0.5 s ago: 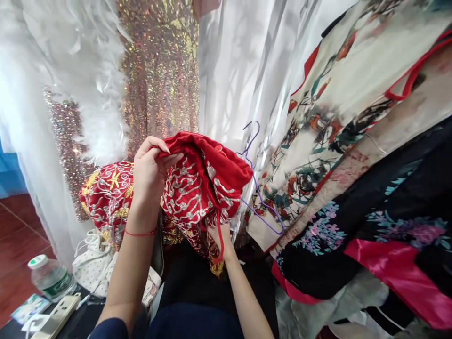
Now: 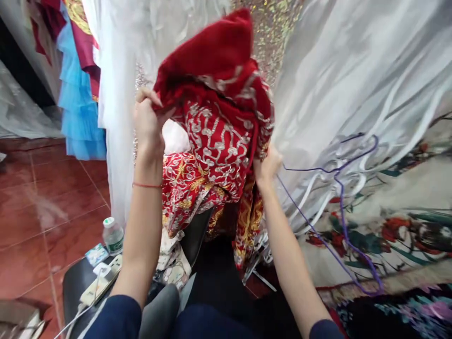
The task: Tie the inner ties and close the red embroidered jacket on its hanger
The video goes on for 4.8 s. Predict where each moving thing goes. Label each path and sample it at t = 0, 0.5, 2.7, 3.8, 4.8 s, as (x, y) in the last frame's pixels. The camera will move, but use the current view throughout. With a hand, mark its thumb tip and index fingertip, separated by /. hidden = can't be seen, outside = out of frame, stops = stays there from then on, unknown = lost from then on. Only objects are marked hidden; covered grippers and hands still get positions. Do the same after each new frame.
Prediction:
red embroidered garment with ties: (215, 127) (166, 183) (231, 267) (287, 254) (307, 239)
left hand: (156, 113)/(160, 113) (71, 194)/(99, 184) (208, 221)/(209, 222) (275, 198)/(276, 194) (278, 190)/(280, 202)
right hand: (257, 151)/(256, 147) (192, 188)/(191, 163) unknown

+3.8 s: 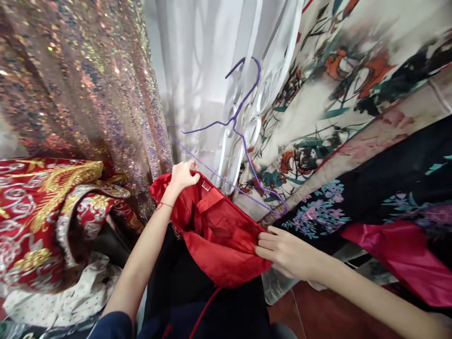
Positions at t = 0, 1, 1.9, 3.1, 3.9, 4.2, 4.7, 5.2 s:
red embroidered garment with ties: (215, 231) (227, 210) (218, 203) (217, 195) (220, 190) stops
purple wire hanger: (234, 124) (233, 121) (236, 124) (241, 124) (247, 122) stops
right hand: (262, 253)/(260, 255) (291, 208)/(284, 213) (248, 155)/(247, 156) (254, 159)/(259, 169) (267, 162)/(270, 161) (251, 176)/(245, 169) (208, 143)/(206, 151) (206, 143)/(206, 152)

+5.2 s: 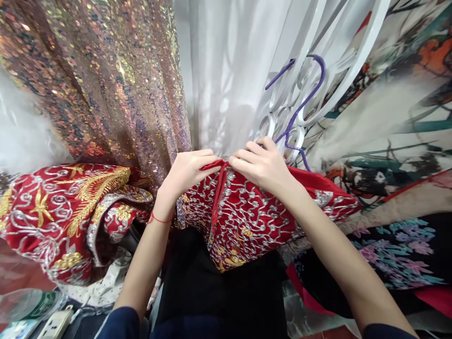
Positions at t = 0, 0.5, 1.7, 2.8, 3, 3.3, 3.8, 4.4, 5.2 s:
red embroidered garment with ties: (244, 212) (248, 211) (261, 200) (262, 205) (263, 205) (262, 206) (269, 212) (271, 214) (262, 212)
left hand: (221, 167)/(221, 171) (224, 162)/(225, 161) (223, 169)/(226, 167) (227, 168)/(231, 165) (226, 167)/(229, 165) (225, 169)/(229, 167) (226, 170)/(228, 170) (228, 172)/(230, 172) (204, 213)/(201, 210)

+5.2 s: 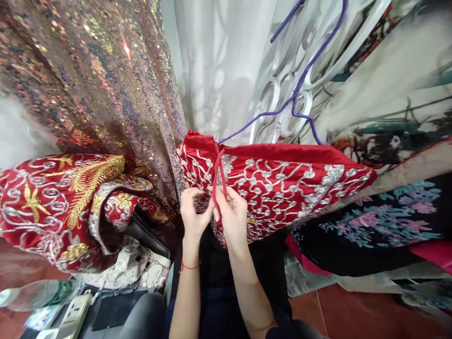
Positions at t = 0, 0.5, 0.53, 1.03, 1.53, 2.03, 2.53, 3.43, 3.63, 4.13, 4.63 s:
red embroidered garment with ties: (265, 188) (259, 189) (259, 188) (259, 187) (262, 177) (260, 187) (257, 193) (254, 194) (252, 199) (249, 193) (264, 187)
purple wire hanger: (294, 99) (294, 99) (294, 99) (294, 99) (294, 99) (294, 99) (283, 100) (280, 101) (278, 103) (281, 100) (283, 99)
left hand: (206, 194)/(202, 192) (210, 193)/(205, 202) (209, 193)/(204, 201) (212, 191)/(210, 201) (209, 182)/(207, 182) (197, 125)/(199, 128) (185, 139)/(195, 133) (180, 136)/(187, 132) (184, 135)/(188, 132) (184, 138)/(182, 140) (199, 120)/(193, 137)
right hand: (214, 187)/(209, 193) (209, 194)/(207, 201) (209, 195)/(206, 202) (211, 181)/(206, 184) (232, 188)/(225, 186) (319, 148)/(324, 166) (340, 149)/(327, 169) (345, 196)/(355, 203) (341, 215)/(357, 227) (348, 153)/(348, 155) (402, 133)/(383, 142)

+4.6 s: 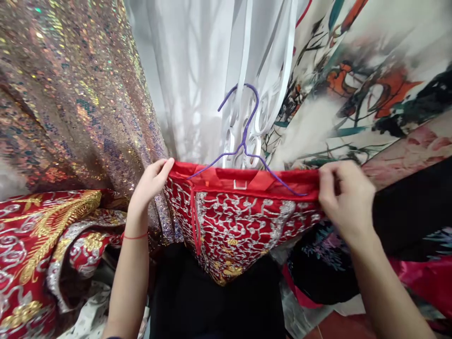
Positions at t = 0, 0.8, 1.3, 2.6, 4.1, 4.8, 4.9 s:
red embroidered garment with ties: (237, 218) (231, 217) (236, 205) (232, 212) (240, 211) stops
left hand: (176, 161)/(172, 174) (165, 171)/(164, 172) (177, 201)/(170, 192) (193, 234)/(196, 235) (198, 243)/(199, 231) (193, 241)/(196, 235) (195, 240)/(192, 232)
right hand: (325, 173)/(318, 178) (302, 192)/(299, 192) (219, 220)/(218, 217) (198, 246)/(197, 249) (195, 236)/(197, 243) (193, 244)/(201, 239) (193, 245)/(200, 238)

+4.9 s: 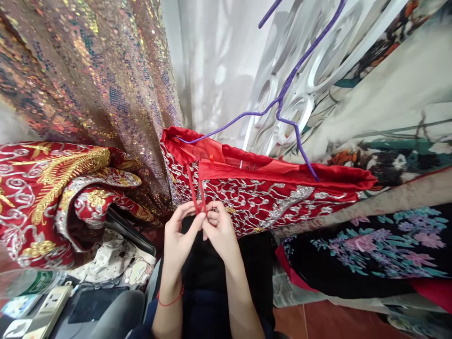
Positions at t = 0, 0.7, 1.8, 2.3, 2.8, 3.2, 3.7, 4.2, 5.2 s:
red embroidered garment with ties: (254, 190) (250, 191) (253, 193) (254, 191) (248, 191) (248, 192) (222, 201) (224, 206) (233, 213)
left hand: (199, 213)/(197, 204) (183, 211)/(177, 205) (188, 188)/(190, 200) (182, 164)/(186, 161) (194, 180)/(195, 172) (181, 172)/(184, 172) (171, 152)/(172, 153) (183, 170)/(189, 171) (201, 177)/(197, 174)
right hand: (197, 217)/(205, 211) (193, 219)/(179, 209) (214, 187)/(210, 186) (213, 183)/(213, 176) (194, 179)/(188, 178) (200, 169)/(194, 170) (223, 154)/(218, 156) (222, 160)/(217, 163) (197, 165)/(188, 166)

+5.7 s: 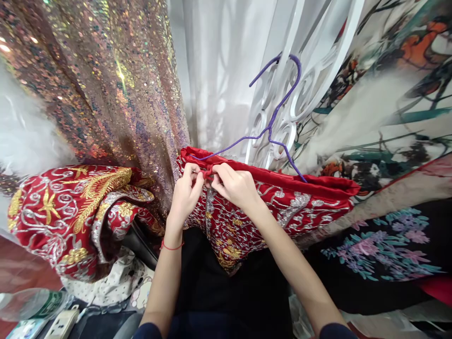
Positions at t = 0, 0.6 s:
left hand: (202, 174)/(200, 176) (186, 163)/(184, 160)
right hand: (216, 175)/(211, 175) (238, 172)/(234, 174)

